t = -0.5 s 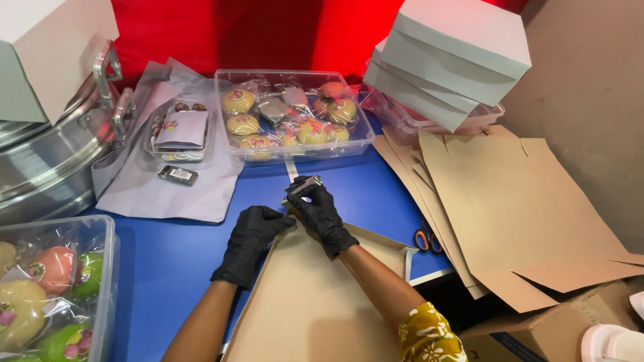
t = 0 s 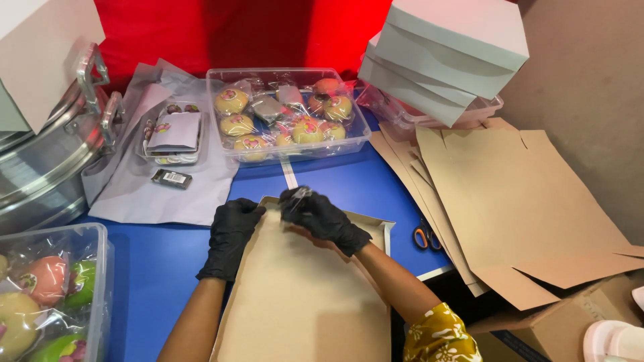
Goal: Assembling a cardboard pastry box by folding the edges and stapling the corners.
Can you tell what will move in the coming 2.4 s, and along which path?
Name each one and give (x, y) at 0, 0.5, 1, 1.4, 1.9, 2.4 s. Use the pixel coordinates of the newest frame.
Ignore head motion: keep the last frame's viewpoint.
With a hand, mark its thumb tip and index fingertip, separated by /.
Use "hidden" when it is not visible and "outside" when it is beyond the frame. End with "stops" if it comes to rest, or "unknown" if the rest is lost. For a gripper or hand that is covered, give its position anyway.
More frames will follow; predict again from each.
brown folded cardboard box tray: (307, 292) (309, 297) (301, 288) (267, 300) stops
small metal stapler: (295, 204) (285, 208) (320, 198) (351, 194) (343, 201) (339, 200)
left hand: (262, 208)/(257, 207) (269, 214)/(266, 211) (283, 202)/(282, 196) (329, 217)/(327, 212) (328, 219)/(318, 210) (328, 218)/(319, 209)
right hand: (285, 213)/(284, 203) (276, 216)/(272, 208) (309, 210)/(305, 194) (338, 202)/(339, 184) (331, 216)/(330, 210) (326, 215)/(328, 210)

